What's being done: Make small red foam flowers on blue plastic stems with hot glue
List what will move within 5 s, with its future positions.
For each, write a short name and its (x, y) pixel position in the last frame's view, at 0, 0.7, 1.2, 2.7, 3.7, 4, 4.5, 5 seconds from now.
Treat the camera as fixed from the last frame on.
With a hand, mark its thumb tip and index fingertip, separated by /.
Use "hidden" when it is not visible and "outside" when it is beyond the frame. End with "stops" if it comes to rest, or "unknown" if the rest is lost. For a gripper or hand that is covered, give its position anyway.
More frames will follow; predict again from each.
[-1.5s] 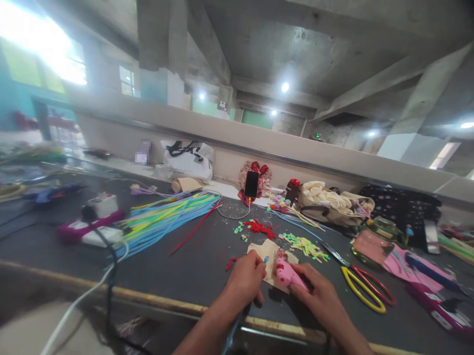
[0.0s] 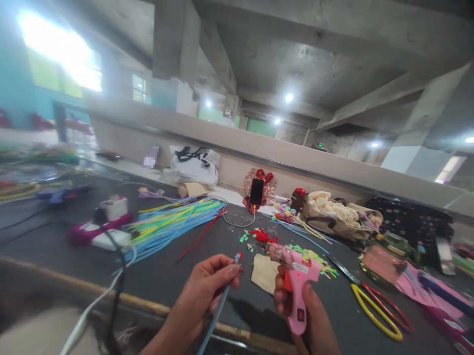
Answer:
light blue stem: (219, 310) (228, 307) (217, 311) (219, 315) (209, 304) (208, 308) (209, 324) (207, 327)
pink hot glue gun: (298, 277) (276, 300) (270, 304) (276, 301) (284, 309) (299, 292) (292, 285) hidden
left hand: (242, 266)/(236, 273) (229, 262)/(226, 265) (228, 265)/(225, 275) (230, 268)/(227, 277) (220, 261)/(216, 268) (218, 261)/(213, 268) (221, 265)/(217, 274) (221, 266)/(218, 275)
right hand: (306, 286)/(287, 276) (281, 316)/(270, 271) (259, 282)/(248, 272) (245, 267)/(243, 269) (279, 308)/(271, 291) (306, 304)/(302, 286) (306, 296)/(304, 284) (243, 268)/(238, 274)

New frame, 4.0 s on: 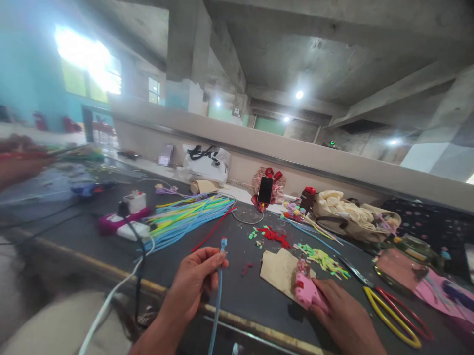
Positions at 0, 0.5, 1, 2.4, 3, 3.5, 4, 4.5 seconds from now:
light blue stem: (218, 299) (219, 314) (217, 316) (222, 324) (226, 325) (226, 329) (230, 326) (227, 330)
pink hot glue gun: (307, 290) (301, 283) hidden (306, 291) stops
small red petal piece: (244, 272) (244, 272) (241, 271) hidden (233, 273) stops
left hand: (227, 255)/(223, 262) (230, 259)/(227, 267) (230, 260)/(227, 268) (235, 269)/(235, 279) (235, 268)/(233, 285) (239, 273)/(237, 286) (243, 279)/(240, 296) (239, 275)/(238, 292)
right hand: (314, 302)/(310, 284) (314, 294)/(312, 282) (251, 264)/(246, 269) (237, 273)/(241, 268) (245, 266)/(241, 264) (242, 275)/(241, 282) (244, 279)/(245, 287) (244, 280)/(243, 282)

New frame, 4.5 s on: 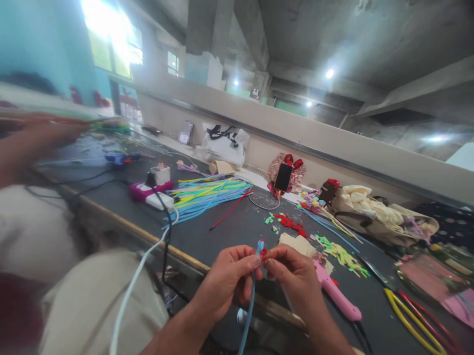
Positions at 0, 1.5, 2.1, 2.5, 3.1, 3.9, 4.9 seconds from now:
light blue stem: (251, 304) (269, 270) (269, 271) (269, 271) (267, 265) stops
small red petal piece: (264, 254) (285, 265) (282, 267) (282, 267) (277, 261) stops
left hand: (263, 256)/(261, 271) (270, 270)/(266, 282) (271, 271)/(267, 283) (270, 272)/(267, 283) (266, 267)/(265, 277) stops
right hand: (267, 261)/(265, 263) (286, 265)/(284, 270) (283, 267)/(282, 271) (283, 266)/(280, 270) (293, 257)/(281, 250) (272, 273)/(272, 256) (273, 269)/(269, 260)

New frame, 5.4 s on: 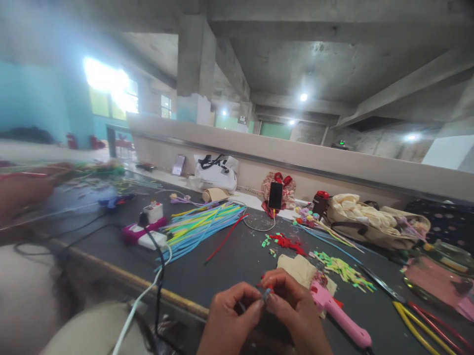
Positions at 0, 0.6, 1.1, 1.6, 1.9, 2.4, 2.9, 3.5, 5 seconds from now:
light blue stem: (264, 298) (251, 326) (255, 341) (247, 331) (243, 334) (256, 303) (262, 302) (266, 308) (229, 332)
small red petal piece: (270, 291) (259, 281) (261, 278) (248, 274) (255, 279) (263, 291) (269, 295) (273, 300) (243, 267)
left hand: (261, 304)/(262, 312) (259, 295)/(255, 301) (258, 291)/(256, 301) (256, 290)/(251, 297) (258, 299)/(253, 305) (261, 305)/(257, 314) (265, 308)/(261, 321) (259, 310)/(264, 321) (248, 283)/(242, 289)
right hand: (267, 297)/(264, 296) (253, 315)/(247, 316) (257, 307)/(254, 322) (265, 291)/(262, 297) (264, 282)/(262, 285) (263, 303)/(260, 284) (266, 302)/(265, 294) (290, 293)/(288, 290) (271, 279)/(267, 282)

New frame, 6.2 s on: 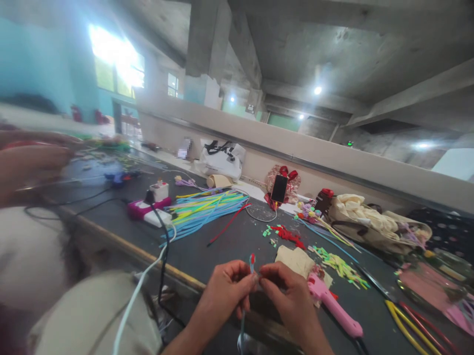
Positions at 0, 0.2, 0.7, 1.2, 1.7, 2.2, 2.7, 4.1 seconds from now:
light blue stem: (243, 316) (243, 318) (246, 317) (253, 322) (256, 324) (256, 328) (259, 327) (231, 311)
small red petal piece: (253, 258) (255, 261) (248, 254) (250, 258) (250, 264) (253, 264) (254, 269) (246, 247)
small red petal piece: (259, 273) (259, 272) (259, 271) (263, 274) (265, 283) (267, 286) (267, 285) hidden
left hand: (261, 274)/(256, 287) (260, 274)/(257, 288) (256, 269)/(253, 281) (260, 272)/(259, 284) (264, 281)/(260, 292) (267, 284)/(264, 295) (269, 291)/(269, 292) (248, 263)/(243, 273)
right hand: (263, 281)/(258, 278) (262, 279)/(258, 283) (263, 269)/(256, 275) (265, 275)/(262, 282) (268, 280)/(266, 291) (270, 279)/(266, 289) (274, 280)/(273, 292) (242, 283)/(238, 271)

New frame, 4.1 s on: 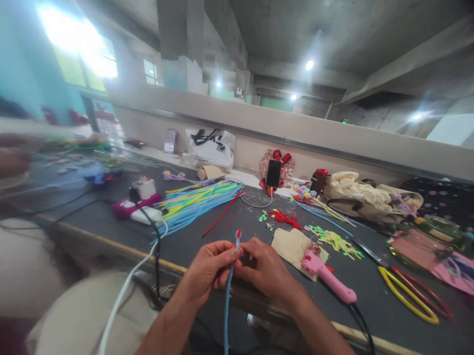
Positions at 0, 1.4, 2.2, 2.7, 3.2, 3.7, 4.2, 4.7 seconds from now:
light blue stem: (227, 296) (230, 290) (233, 285) (281, 301) (273, 273) (278, 285) (279, 286) (284, 281)
pink hot glue gun: (323, 273) (320, 269) (329, 251) (337, 270) (337, 268) (339, 266) (384, 271) (378, 273)
beige paper mat: (293, 249) (293, 249) (291, 234) (302, 261) stops
small red petal piece: (238, 234) (235, 231) (239, 230) (295, 247) (282, 204) (297, 226) (297, 235) (295, 224)
left hand: (241, 249)/(237, 259) (242, 247)/(238, 255) (242, 244)/(238, 257) (301, 262)/(295, 276) (286, 220)/(284, 224) (304, 243)/(296, 245) (303, 248)/(295, 253) (300, 237)/(294, 246)
right hand: (238, 268)/(234, 257) (331, 292)/(329, 271) (330, 263)/(319, 252) (338, 280)/(329, 274) (340, 278)/(330, 269) (340, 277)/(329, 269) (375, 274)/(360, 273) (375, 279)/(350, 277)

